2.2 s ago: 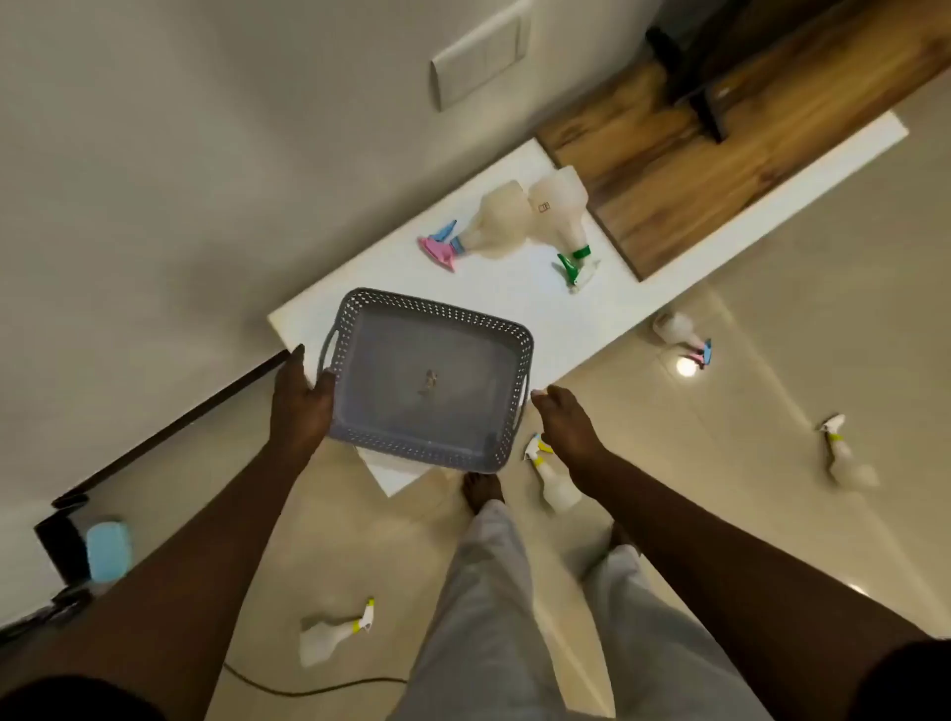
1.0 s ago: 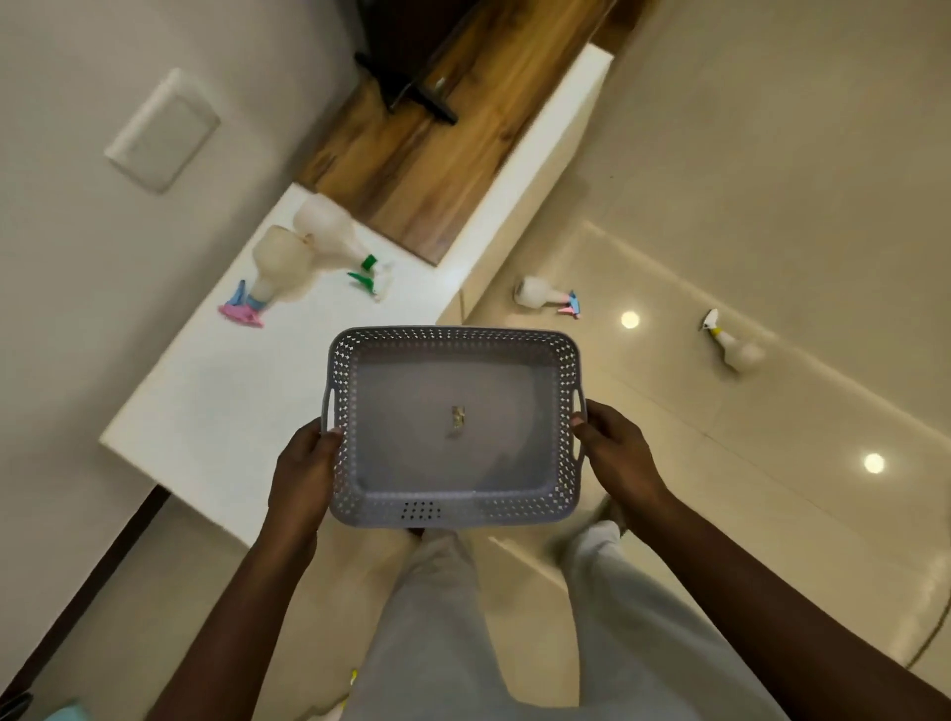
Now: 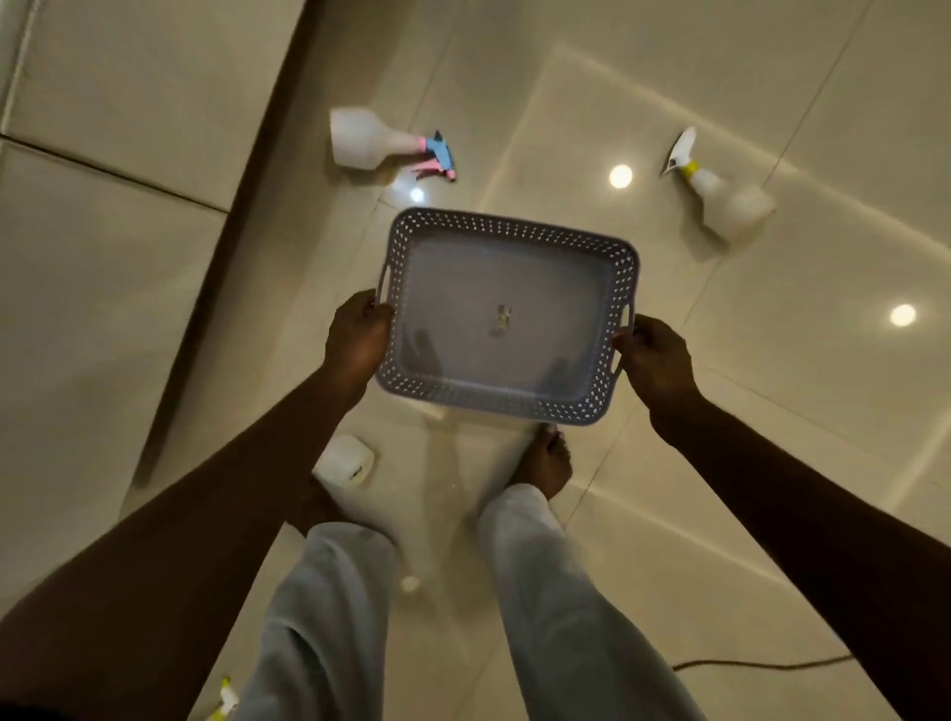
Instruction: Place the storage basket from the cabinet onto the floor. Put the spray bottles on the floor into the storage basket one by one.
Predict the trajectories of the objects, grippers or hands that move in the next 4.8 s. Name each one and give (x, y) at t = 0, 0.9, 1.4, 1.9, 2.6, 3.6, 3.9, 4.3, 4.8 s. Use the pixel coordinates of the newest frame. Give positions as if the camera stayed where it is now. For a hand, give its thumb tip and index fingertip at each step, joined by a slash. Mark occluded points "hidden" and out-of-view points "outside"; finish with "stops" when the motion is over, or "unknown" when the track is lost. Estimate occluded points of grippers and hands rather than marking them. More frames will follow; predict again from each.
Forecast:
spray bottle with yellow trigger and blue tip: (345, 461) (345, 461) (331, 453) (328, 404) (453, 280) stops
left hand: (386, 313)/(402, 314) (299, 384)/(278, 373) unknown
right hand: (617, 332)/(618, 322) (536, 350)/(545, 320) (333, 437)/(352, 420) (327, 410)/(347, 385) (440, 307)/(472, 262) (487, 363)/(503, 333) (413, 348)/(409, 320) (362, 146)/(369, 155) (367, 134)/(360, 145)

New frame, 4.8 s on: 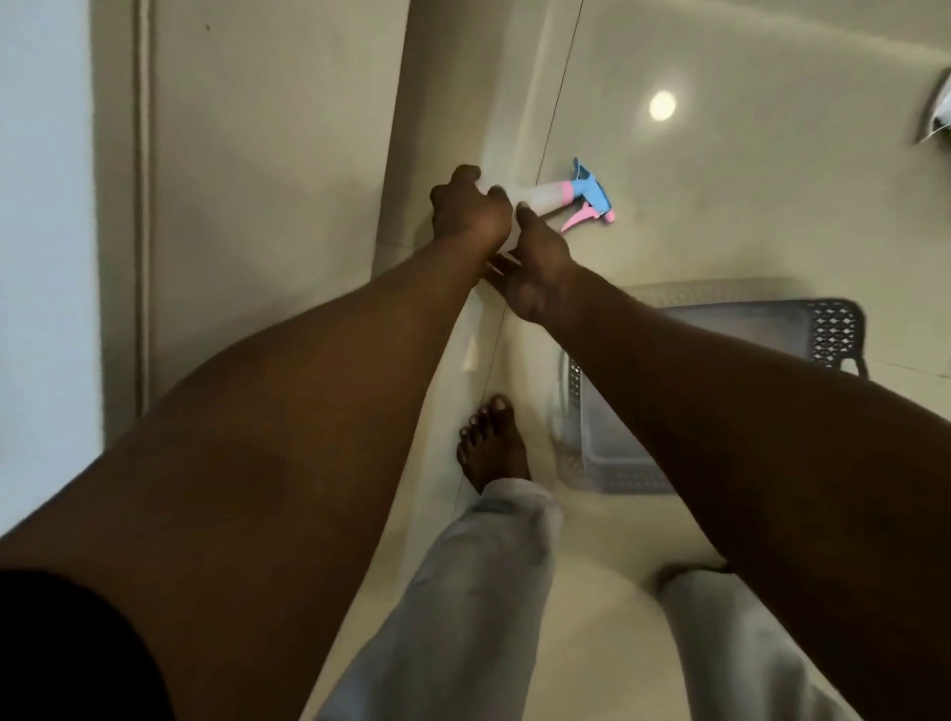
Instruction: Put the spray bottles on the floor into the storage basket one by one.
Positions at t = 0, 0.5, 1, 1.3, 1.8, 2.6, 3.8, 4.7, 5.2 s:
spray bottle with blue head and pink trigger: (528, 202) (555, 164) (722, 402) (722, 504) (655, 463) (637, 439) stops
spray bottle with white head and yellow collar: (939, 113) (939, 113) (939, 113) (939, 113) (939, 113) (939, 113) outside outside (785, 385)
left hand: (493, 183)/(473, 167) (508, 190)/(478, 159) (676, 443)/(649, 405) (690, 541)/(674, 485) (648, 488)/(637, 450) (625, 449)/(602, 423) outside outside (842, 421)/(760, 405)
right hand: (512, 210)/(494, 221) (564, 196)/(549, 188) (753, 512)/(812, 398) (758, 584)/(808, 490) (674, 498)/(698, 437) (651, 477)/(669, 421) outside outside (857, 424)/(834, 350)

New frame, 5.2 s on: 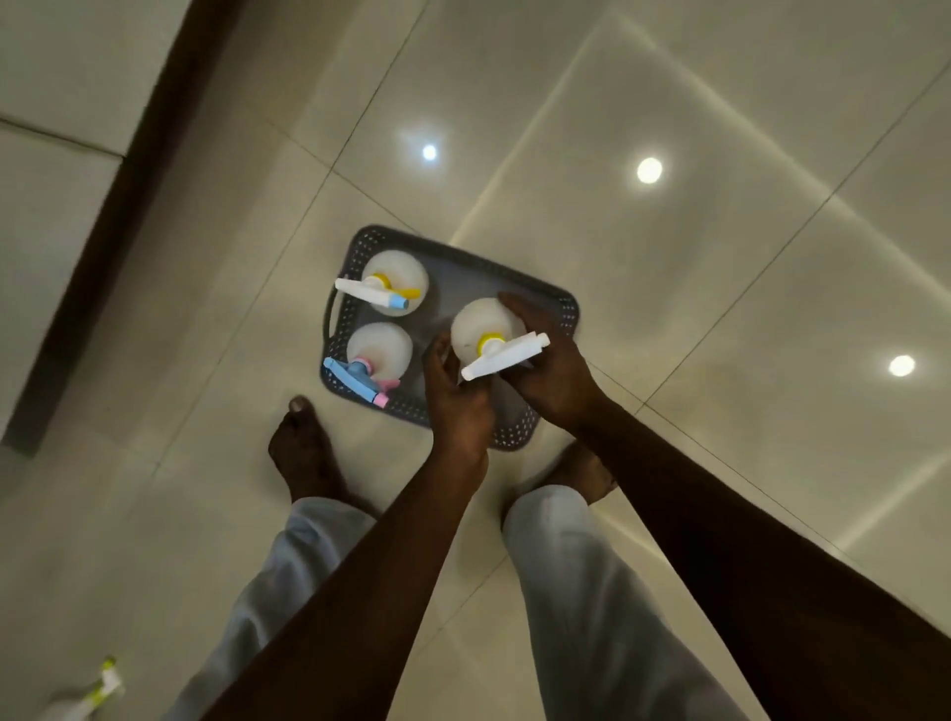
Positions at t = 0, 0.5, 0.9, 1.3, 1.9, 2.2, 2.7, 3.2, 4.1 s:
spray bottle with white head and yellow collar: (489, 336) (463, 305) stops
left hand: (495, 365)/(452, 337) (466, 312)/(436, 307) (461, 322)/(433, 312) (469, 441)/(452, 407) outside outside outside outside unknown
right hand: (504, 370)/(515, 308) (476, 334)/(480, 290) (474, 338)/(479, 285) (502, 418)/(507, 353) outside unknown

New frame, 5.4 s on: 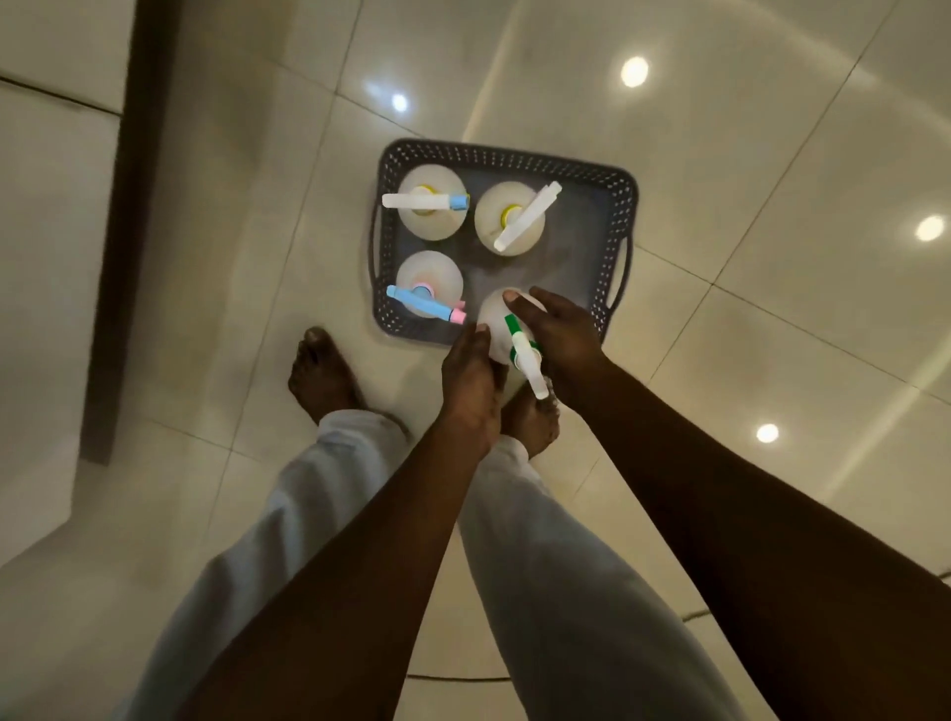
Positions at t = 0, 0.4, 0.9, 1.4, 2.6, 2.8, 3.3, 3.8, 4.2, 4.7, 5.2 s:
spray bottle with green trigger: (513, 327) (505, 306) (500, 300) stops
spray bottle with pink head and blue trigger: outside outside outside outside outside outside outside hidden hidden hidden (683, 416)
left hand: (487, 334)/(492, 329) (483, 308)/(479, 311) (481, 315)/(476, 308) (278, 466)/(283, 420) unknown
right hand: (508, 295)/(516, 296) (499, 279)/(513, 276) (514, 277)/(513, 287) (500, 430)/(502, 386) unknown

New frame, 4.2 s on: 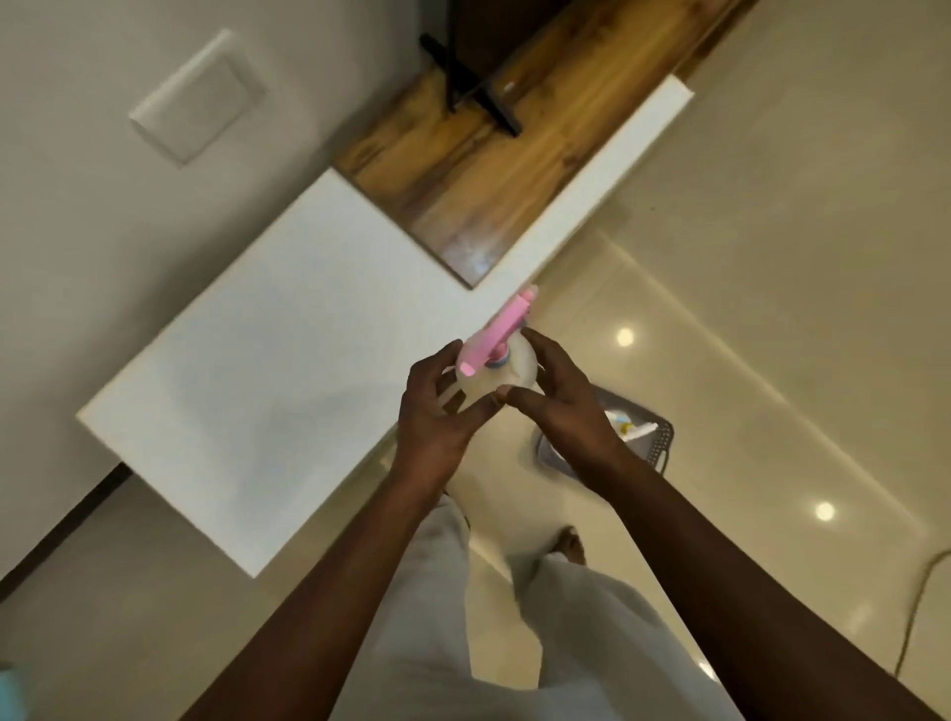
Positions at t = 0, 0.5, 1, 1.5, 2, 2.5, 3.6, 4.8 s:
spray bottle with pink head and blue trigger: (496, 361) (732, 514) (717, 510) (661, 452) (649, 437) stops
left hand: (507, 390)/(464, 343) (718, 528)/(714, 485) (720, 520)/(706, 506) (667, 461)/(661, 459) (653, 443)/(654, 447) (665, 461)/(660, 455) outside outside
right hand: (500, 392)/(516, 337) (705, 530)/(756, 556) (711, 531)/(729, 501) (668, 463)/(673, 471) (656, 442)/(660, 442) (667, 478)/(675, 459) outside outside

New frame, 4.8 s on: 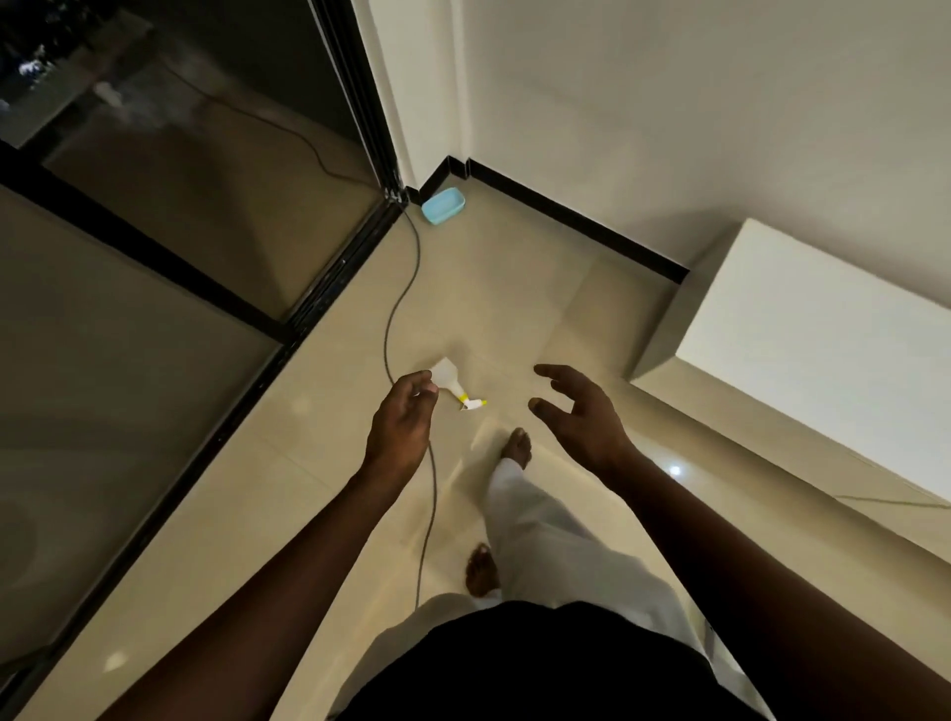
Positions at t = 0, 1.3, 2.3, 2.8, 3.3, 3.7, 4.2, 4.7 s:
spray bottle with yellow collar and yellow tip: (452, 381) (443, 378) (454, 335) (521, 380) (683, 593) outside outside outside
left hand: (431, 386)/(437, 376) (432, 362)/(423, 363) (442, 276)/(447, 294) (534, 320)/(524, 357) (751, 586)/(724, 594) outside outside outside
right hand: (533, 401)/(535, 368) (445, 366)/(456, 360) (456, 289)/(472, 302) (555, 340)/(553, 353) (780, 644)/(752, 628) outside outside outside

